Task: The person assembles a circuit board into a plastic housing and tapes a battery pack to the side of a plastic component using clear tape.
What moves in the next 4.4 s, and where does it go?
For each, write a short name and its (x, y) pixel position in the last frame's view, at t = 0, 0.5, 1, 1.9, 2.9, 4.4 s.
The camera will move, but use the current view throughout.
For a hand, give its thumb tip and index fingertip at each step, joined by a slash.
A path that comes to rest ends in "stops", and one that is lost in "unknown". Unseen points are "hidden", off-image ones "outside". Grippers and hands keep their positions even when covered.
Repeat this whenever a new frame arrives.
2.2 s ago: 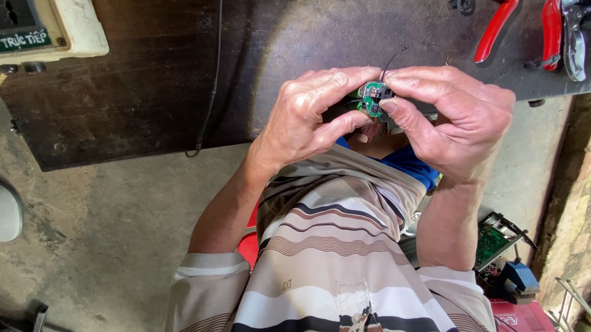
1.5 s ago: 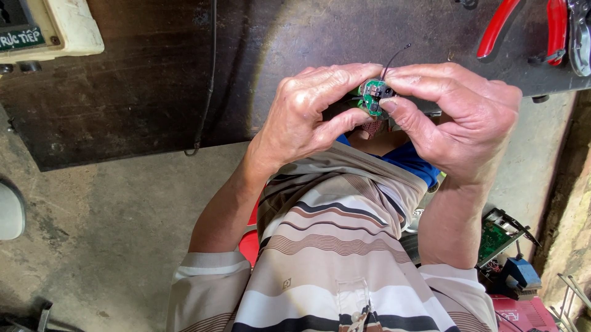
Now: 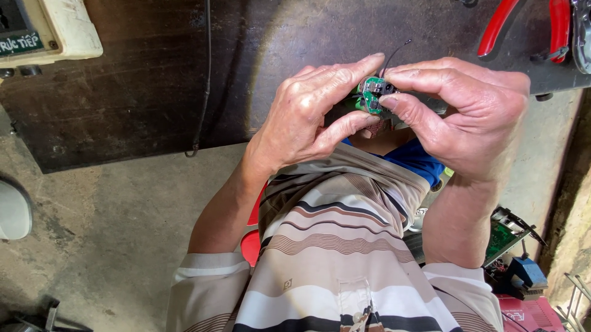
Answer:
left hand: (375, 118)/(376, 59) (377, 119)/(380, 68) (377, 119)/(373, 75) (378, 115)/(380, 76) (379, 115)/(375, 80) (379, 118)/(375, 81)

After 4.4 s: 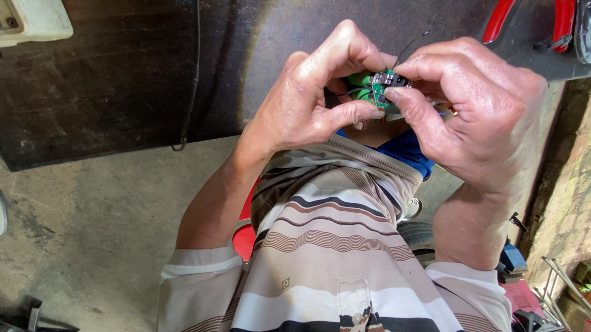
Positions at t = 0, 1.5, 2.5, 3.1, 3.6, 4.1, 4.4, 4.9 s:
green battery pack with circuit board: (377, 89) (389, 55) (392, 54) (395, 58) (391, 58) (371, 90) (369, 90) (376, 88)
left hand: (385, 109)/(381, 69) (397, 84)/(384, 44) (390, 78)/(407, 41) (391, 79)/(403, 47) (396, 86)/(391, 42) (377, 113)/(369, 72) (364, 111)/(374, 69) (372, 103)/(382, 73)
right hand: (389, 77)/(401, 70) (401, 46)/(415, 37) (414, 41)/(431, 27) (410, 47)/(426, 35) (413, 45)/(430, 33) (379, 88)/(396, 73) (379, 85)/(392, 75) (378, 92)/(393, 76)

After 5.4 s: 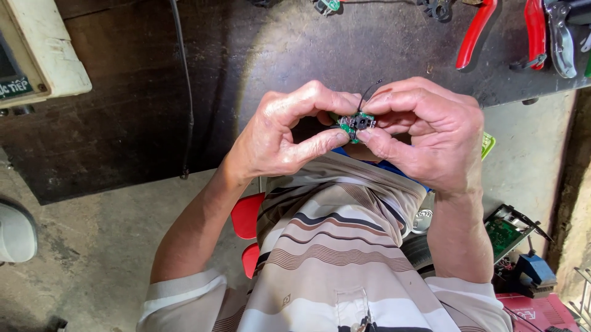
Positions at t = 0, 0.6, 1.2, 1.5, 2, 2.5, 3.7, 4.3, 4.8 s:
green battery pack with circuit board: (356, 125) (346, 125) (343, 121) (342, 123) (341, 125) (345, 123) (347, 125) (351, 120) (360, 121)
left hand: (346, 135)/(351, 109) (341, 136)/(344, 113) (340, 133)/(334, 120) (338, 135)/(329, 123) (328, 135)/(322, 126) (332, 133)/(324, 126) (343, 136)/(342, 116) (349, 130)/(348, 112) (349, 129)/(358, 115)
right hand: (358, 128)/(370, 105) (355, 128)/(363, 109) (358, 125)/(366, 108) (359, 124)/(369, 109) (358, 126)/(368, 107) (358, 125)/(365, 106) (353, 123)/(359, 108) (359, 124)/(359, 109) (411, 132)/(416, 125)

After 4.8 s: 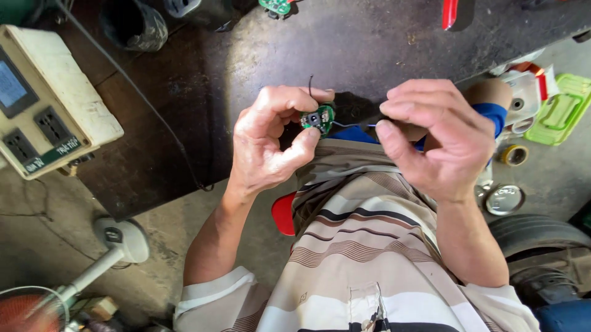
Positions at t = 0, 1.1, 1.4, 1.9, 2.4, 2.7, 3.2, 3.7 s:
green battery pack with circuit board: (319, 119) (330, 111) (330, 111) (330, 111) (323, 111) (310, 110) (302, 115) (302, 124)
left hand: (313, 128)/(312, 114) (324, 123)/(324, 103) (318, 128)/(326, 108) (320, 129)/(329, 108) (316, 126)/(326, 107) (310, 125)/(315, 106) (308, 123)/(300, 108) (313, 126)/(293, 113)
right hand: (378, 119)/(385, 109) (334, 105)/(338, 101) (337, 111)/(341, 103) (338, 122)/(334, 105) (322, 125)/(326, 113) (317, 127)/(315, 111) (315, 116)/(318, 106) (314, 109)/(310, 102)

